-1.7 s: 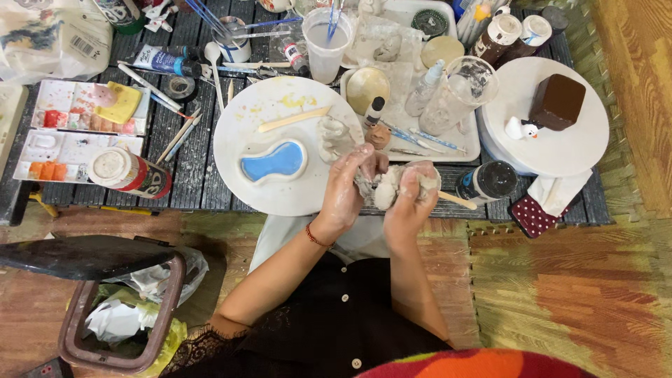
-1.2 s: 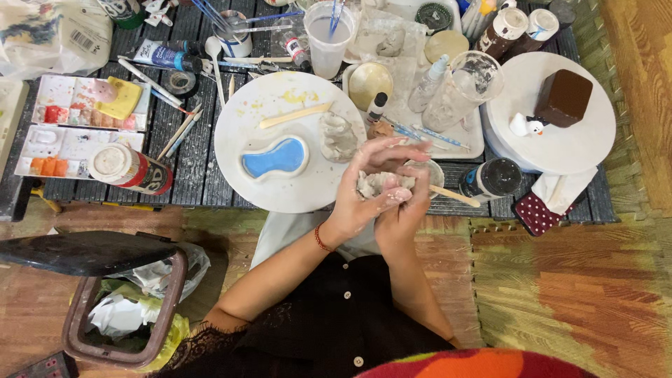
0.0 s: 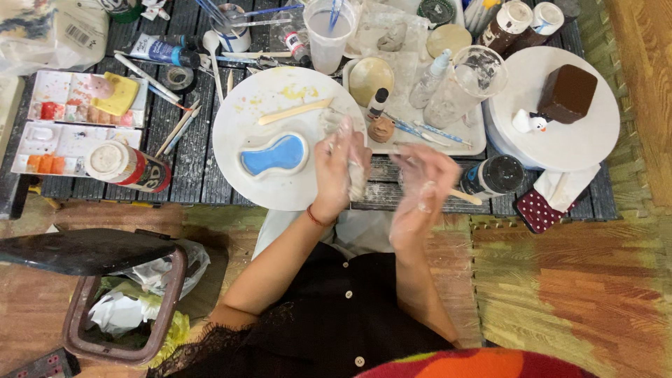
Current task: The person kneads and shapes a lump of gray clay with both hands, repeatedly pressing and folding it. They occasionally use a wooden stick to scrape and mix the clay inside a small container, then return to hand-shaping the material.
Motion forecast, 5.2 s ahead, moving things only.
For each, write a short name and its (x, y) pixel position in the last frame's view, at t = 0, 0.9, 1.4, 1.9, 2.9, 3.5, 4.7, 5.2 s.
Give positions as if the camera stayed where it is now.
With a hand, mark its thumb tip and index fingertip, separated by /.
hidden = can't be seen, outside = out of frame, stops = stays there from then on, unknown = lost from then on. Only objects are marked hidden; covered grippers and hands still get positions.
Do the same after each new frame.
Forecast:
lump of gray clay: (356, 176) (406, 175) (387, 186) (383, 184) (376, 180) (390, 217) (479, 206) (458, 215)
left hand: (343, 125)/(349, 161) (371, 158)/(407, 130) (364, 139)/(366, 179) (422, 186)/(443, 147) (364, 139)/(410, 146) (398, 195)/(410, 198) (365, 160)/(413, 142) (392, 188)/(393, 143)
right hand: (429, 182)/(427, 152) (415, 193)/(406, 159) (446, 203)/(428, 169) (430, 204)/(412, 157) (400, 212)/(392, 158) (430, 212)/(415, 179) (468, 198)/(472, 187) (463, 210)/(452, 212)

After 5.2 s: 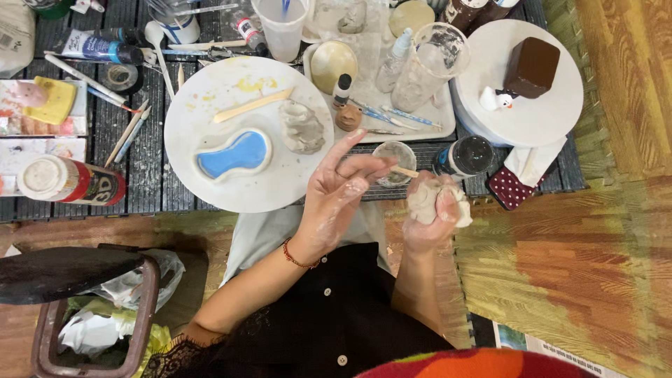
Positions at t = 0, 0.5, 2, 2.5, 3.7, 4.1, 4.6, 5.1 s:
lump of gray clay: (435, 202) (430, 199) (418, 198) (421, 203) (416, 194) (388, 213) (414, 215) (426, 209)
left hand: (362, 183)/(362, 132) (378, 187)/(359, 137) (375, 200)/(340, 177) (378, 204)/(339, 181) (387, 213)/(343, 173) (387, 214)/(367, 161) (394, 227)/(373, 172) (371, 214)/(375, 189)
right hand: (439, 196)/(429, 198) (446, 187)/(424, 190) (436, 188)/(415, 182) (452, 216)/(430, 173) (459, 212)/(418, 175) (410, 224)/(391, 193) (460, 215)/(421, 193) (474, 210)/(429, 190)

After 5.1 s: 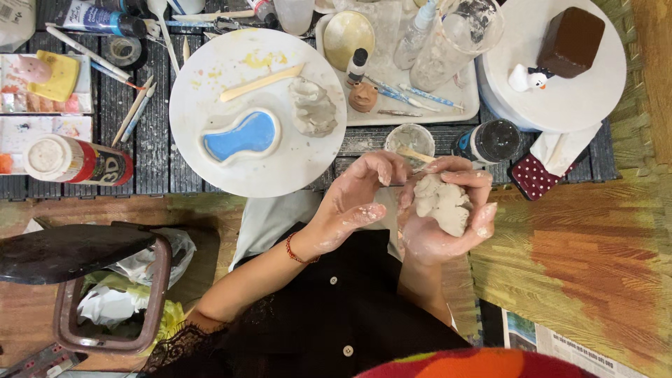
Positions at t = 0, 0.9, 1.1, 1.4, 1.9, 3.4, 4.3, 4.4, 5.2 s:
lump of gray clay: (441, 204) (426, 208) (426, 209) (434, 202) (435, 188) (432, 191) (419, 192) (419, 193) (413, 194)
left hand: (381, 213)/(385, 184) (379, 203)/(389, 204) (380, 208)/(393, 198) (388, 233)/(414, 195) (416, 221)/(424, 181) (371, 183)/(371, 150) (375, 191)/(379, 187) (374, 195)/(379, 187) (366, 202)/(365, 195)
right hand: (496, 206)/(445, 182) (474, 205)/(426, 191) (475, 205)/(426, 190) (476, 219)/(439, 178) (471, 189)/(441, 169) (474, 186)/(438, 172) (456, 185)/(426, 172) (455, 184)/(427, 170) (448, 184)/(419, 171)

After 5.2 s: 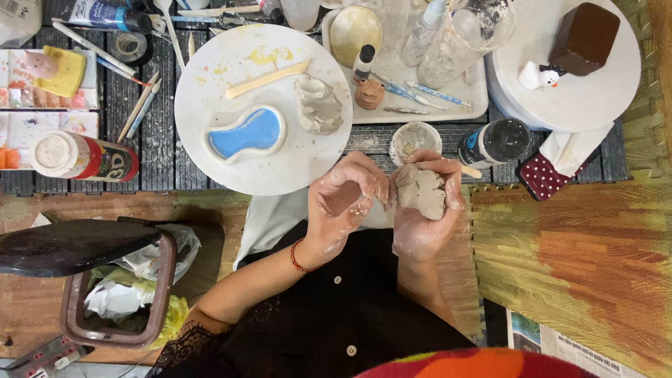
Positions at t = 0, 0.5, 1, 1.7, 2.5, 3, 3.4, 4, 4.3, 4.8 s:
lump of gray clay: (421, 191) (418, 192) (416, 192) (413, 192) (413, 193) (411, 197) (413, 204) (412, 200) (403, 198) (400, 195)
left hand: (372, 200)/(372, 192) (366, 203)/(368, 198) (365, 212)/(375, 204) (348, 209)/(354, 210) (364, 211)/(353, 202) (392, 214)/(375, 204) (394, 211)/(388, 203) (399, 196)/(391, 177) (401, 195)/(386, 161) (395, 187)/(378, 147)
right hand: (457, 182)/(427, 168) (455, 185)/(422, 169) (452, 183)/(421, 170) (450, 184)/(419, 171) (447, 186)/(419, 171) (438, 188)/(414, 173) (437, 194)/(412, 176) (435, 183)/(406, 178) (426, 180)/(399, 173) (422, 175)/(393, 169)

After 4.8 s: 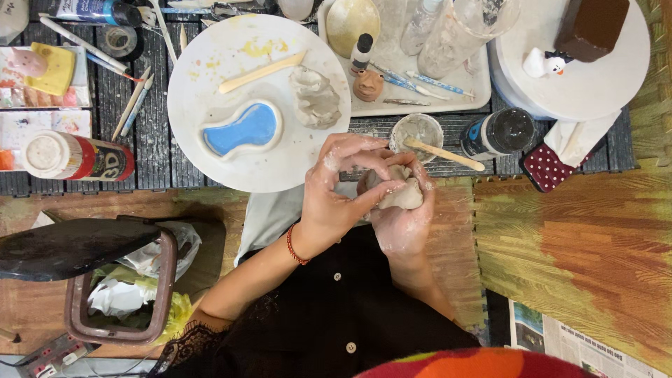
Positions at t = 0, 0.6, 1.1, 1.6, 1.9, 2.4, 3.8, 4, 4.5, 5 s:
lump of gray clay: (400, 190) (400, 190) (401, 189) (400, 190) (408, 187) (408, 171) (411, 145) (400, 145) (443, 150) (434, 122)
left hand: (395, 183)/(377, 141) (393, 182)/(374, 140) (393, 184)/(373, 148) (401, 185)/(371, 139) (396, 183)/(367, 135) (377, 144)/(386, 110) (368, 113)/(430, 74) (366, 100)/(421, 62) (419, 105)/(414, 51) (430, 119)/(432, 109)
right hand: (424, 168)/(394, 162) (428, 167)/(395, 163) (428, 170)/(399, 160) (424, 171)/(398, 163) (441, 166)/(405, 160) (436, 145)/(411, 163) (433, 132)/(472, 103) (389, 164)/(438, 125) (433, 156)/(456, 140) (447, 115)/(438, 127)

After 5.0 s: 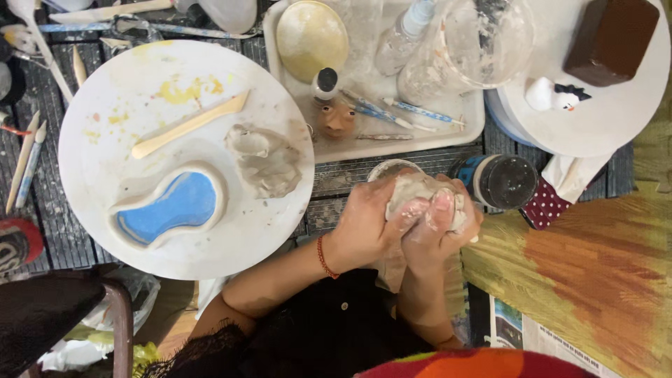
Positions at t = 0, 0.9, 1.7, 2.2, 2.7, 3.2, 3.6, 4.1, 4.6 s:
lump of gray clay: (425, 202) (416, 185) (354, 199) (280, 227) (269, 172) (275, 184) stops
wooden mixing stick: (472, 237) (472, 237) (434, 213) (436, 200) (436, 200) (436, 203) (446, 226) (432, 229) (424, 227)
small round container of wet clay: (395, 176) (395, 176) (395, 176) (395, 176) (395, 176) (395, 176) (395, 194) (401, 207) (399, 206)
left hand: (420, 207)/(422, 179) (414, 196)/(448, 172) (365, 220)/(365, 173) (287, 225)/(278, 199) (286, 158)/(219, 113) (295, 198)/(260, 159) (402, 233)/(371, 159) (399, 237)/(400, 189) (398, 235)/(397, 185)
right hand: (441, 196)/(427, 190) (409, 189)/(413, 176) (435, 212)/(443, 208) (478, 220)/(529, 239) (451, 234)/(495, 249) (454, 205)/(443, 198) (452, 240)/(452, 225) (437, 225)/(429, 221) (424, 223)/(418, 218)

